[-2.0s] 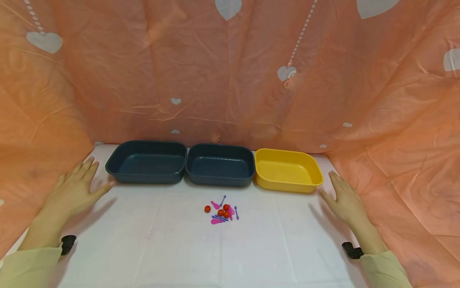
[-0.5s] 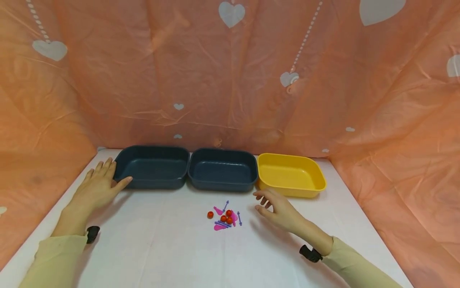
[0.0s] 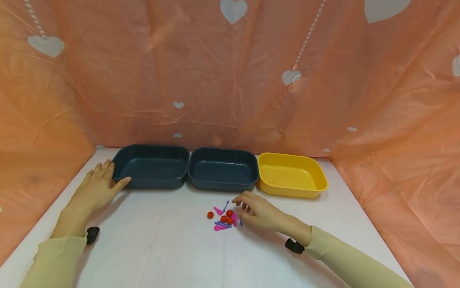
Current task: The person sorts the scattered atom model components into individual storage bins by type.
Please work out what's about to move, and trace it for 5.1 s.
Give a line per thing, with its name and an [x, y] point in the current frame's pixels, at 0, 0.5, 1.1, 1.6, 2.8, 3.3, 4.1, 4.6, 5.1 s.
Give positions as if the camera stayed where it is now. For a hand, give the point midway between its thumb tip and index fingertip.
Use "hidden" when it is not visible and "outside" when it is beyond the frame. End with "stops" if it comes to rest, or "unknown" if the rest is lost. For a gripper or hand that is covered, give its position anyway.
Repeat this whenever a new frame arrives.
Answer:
small red atom ball: [229, 214] [229, 214] [230, 213] [230, 212] [209, 175] [189, 170] [174, 170] [172, 177] hidden
right hand: [233, 209] [225, 215] [224, 217] [225, 215] [205, 177] [186, 171] [170, 171] stops

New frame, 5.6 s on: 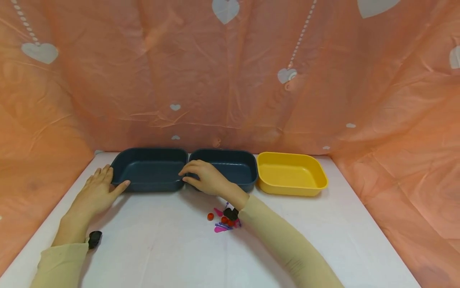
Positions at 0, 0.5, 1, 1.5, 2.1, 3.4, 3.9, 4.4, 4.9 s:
small red atom ball: [211, 216] [211, 216] [211, 216] [209, 217] [210, 217] [191, 198] [178, 182] [171, 175] [168, 173]
right hand: [178, 178] [192, 189] [199, 207] [204, 219] [204, 221] [186, 202] [173, 185] [167, 177] [163, 174]

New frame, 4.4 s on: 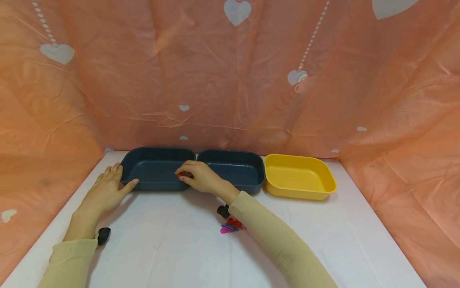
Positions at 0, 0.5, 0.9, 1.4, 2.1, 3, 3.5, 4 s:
right hand: [175, 177] [171, 174] [170, 174] [169, 175] [179, 174] [214, 195] [224, 212] [228, 220]

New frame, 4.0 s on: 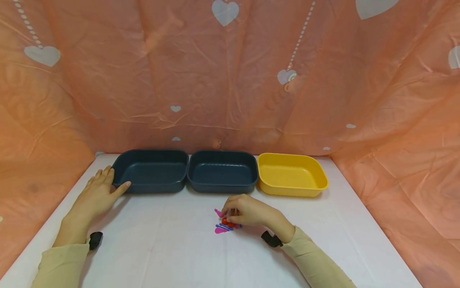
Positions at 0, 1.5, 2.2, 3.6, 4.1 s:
small red atom ball: [224, 221] [223, 216] [216, 192] [177, 173] [173, 176]
right hand: [221, 220] [219, 219] [213, 195] [174, 174] [168, 178]

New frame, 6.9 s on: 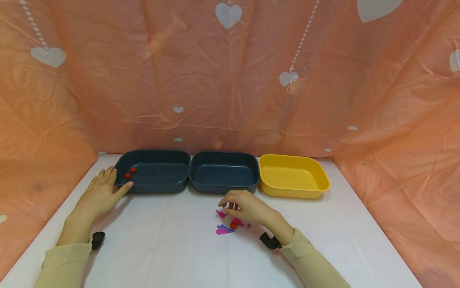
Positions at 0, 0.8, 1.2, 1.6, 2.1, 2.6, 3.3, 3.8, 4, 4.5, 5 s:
small red atom ball: [233, 226] [233, 225] [233, 225] [233, 225] [230, 218] [220, 205] [206, 188] [189, 180] [185, 177] [180, 172] [175, 175]
right hand: [218, 211] [227, 227] [229, 228] [228, 228] [224, 222] [217, 208] [202, 191] [187, 181] [182, 178] [175, 174] [171, 175]

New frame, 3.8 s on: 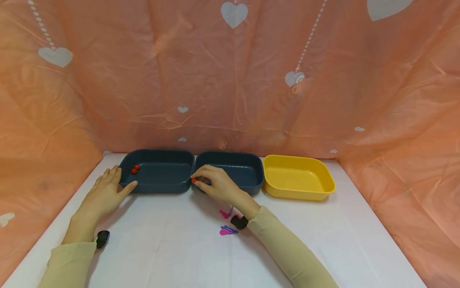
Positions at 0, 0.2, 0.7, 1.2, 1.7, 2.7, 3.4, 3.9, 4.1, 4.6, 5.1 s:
small red atom ball: [193, 180] [189, 177] [184, 172] [179, 174] hidden hidden hidden hidden hidden hidden hidden
right hand: [190, 182] [185, 178] [179, 174] [175, 175] [174, 176] [185, 174] [208, 175] [224, 187] [229, 195] [230, 208] [228, 212]

